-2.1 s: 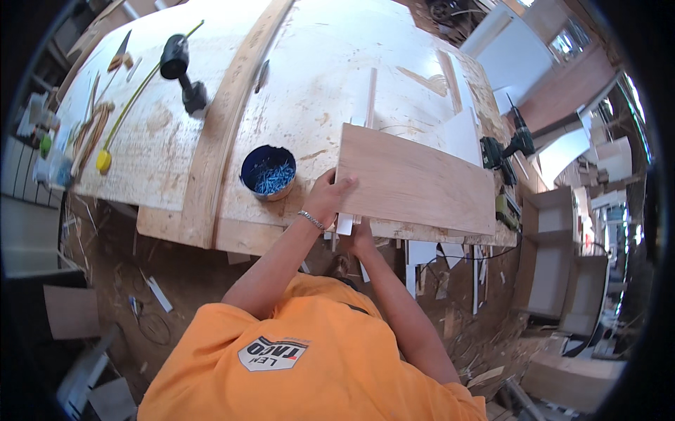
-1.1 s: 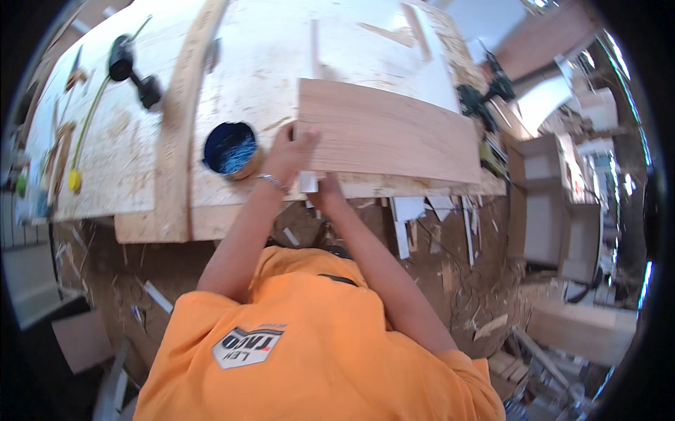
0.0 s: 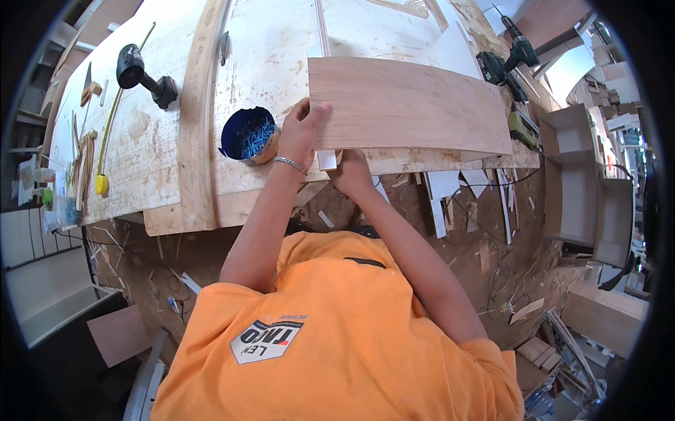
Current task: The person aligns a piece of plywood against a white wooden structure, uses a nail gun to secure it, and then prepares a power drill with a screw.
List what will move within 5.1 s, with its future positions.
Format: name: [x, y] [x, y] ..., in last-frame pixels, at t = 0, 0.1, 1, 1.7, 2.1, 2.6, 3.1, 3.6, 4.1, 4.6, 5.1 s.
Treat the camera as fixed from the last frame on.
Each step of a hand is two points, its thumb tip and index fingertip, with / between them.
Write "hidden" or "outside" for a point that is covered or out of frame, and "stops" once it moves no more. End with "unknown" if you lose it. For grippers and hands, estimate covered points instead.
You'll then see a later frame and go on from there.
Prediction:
rectangular plywood panel: [413, 105] [412, 106] [411, 106] [410, 103] [406, 101] [402, 99] [397, 100] [400, 100] [401, 97] [404, 101] [404, 102]
white laminated side board: [327, 158] [324, 157] [319, 157] [322, 156] [324, 157] [320, 140] [316, 112] [318, 110] [312, 97] [311, 87] [309, 80]
left hand: [325, 104]/[321, 101] [324, 104]/[320, 101] [325, 103]/[319, 101] [328, 102]/[323, 98] [327, 105]/[324, 99] [308, 97]/[319, 97] [331, 100]/[308, 88] [330, 98]/[310, 84] stops
right hand: [329, 161]/[334, 145] [324, 158]/[328, 147] [324, 158]/[324, 145] [342, 149]/[333, 121] [341, 151]/[332, 126] [342, 151]/[332, 125] [345, 151]/[333, 124] [347, 151]/[333, 124] [335, 160]/[331, 131] [335, 155]/[330, 129] [337, 152]/[335, 130]

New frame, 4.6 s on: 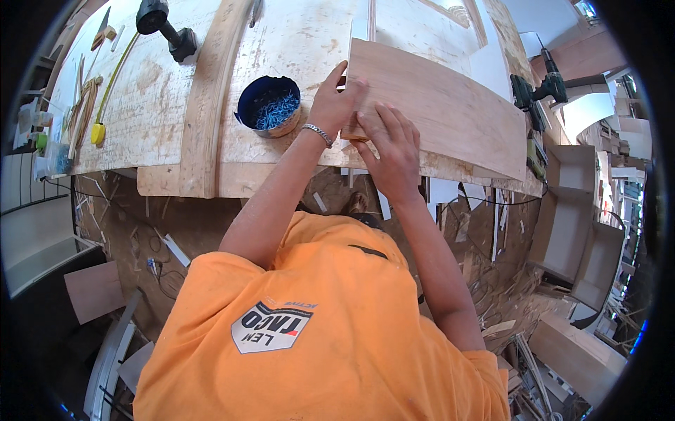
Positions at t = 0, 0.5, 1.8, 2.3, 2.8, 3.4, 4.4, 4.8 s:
white laminated side board: [347, 68] [347, 61] [345, 62] [346, 75] [346, 92] [345, 74] hidden hidden
right hand: [360, 144]/[362, 117] [363, 142]/[367, 119] [360, 144]/[368, 150] [357, 135]/[344, 126] [355, 132]/[343, 122] [364, 138]/[361, 105] [354, 145]/[364, 139] [356, 139]/[361, 135]

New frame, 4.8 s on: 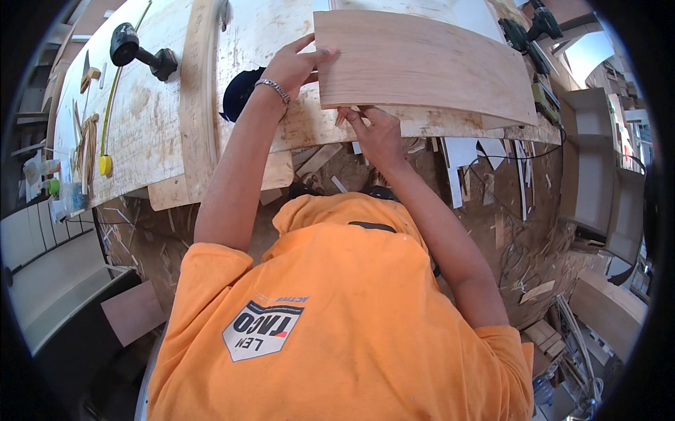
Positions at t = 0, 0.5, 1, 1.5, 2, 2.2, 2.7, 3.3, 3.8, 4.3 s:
rectangular plywood panel: [430, 65] [432, 66] [429, 60] [422, 60] [423, 57] [424, 58] [422, 58] [419, 56] [409, 59] [407, 59]
white laminated side board: hidden hidden hidden [319, 51] [334, 95] [333, 94] [331, 93] [336, 91] [345, 94] [346, 90]
left hand: [335, 49]/[320, 39] [333, 50]/[318, 40] [338, 51]/[318, 37] [340, 51]/[322, 39] [343, 53]/[325, 39] [341, 53]/[324, 40] [341, 52]/[322, 40] [343, 52]/[324, 39] [352, 53]/[327, 37] [358, 49]/[330, 41]
right hand: [343, 111]/[350, 106] [342, 111]/[346, 104] [343, 110]/[351, 110] [347, 111]/[360, 119] [337, 125]/[354, 113] [334, 121]/[346, 116] [334, 117]/[348, 125] [338, 118]/[349, 120] [340, 116]/[350, 118] [342, 111]/[353, 103]

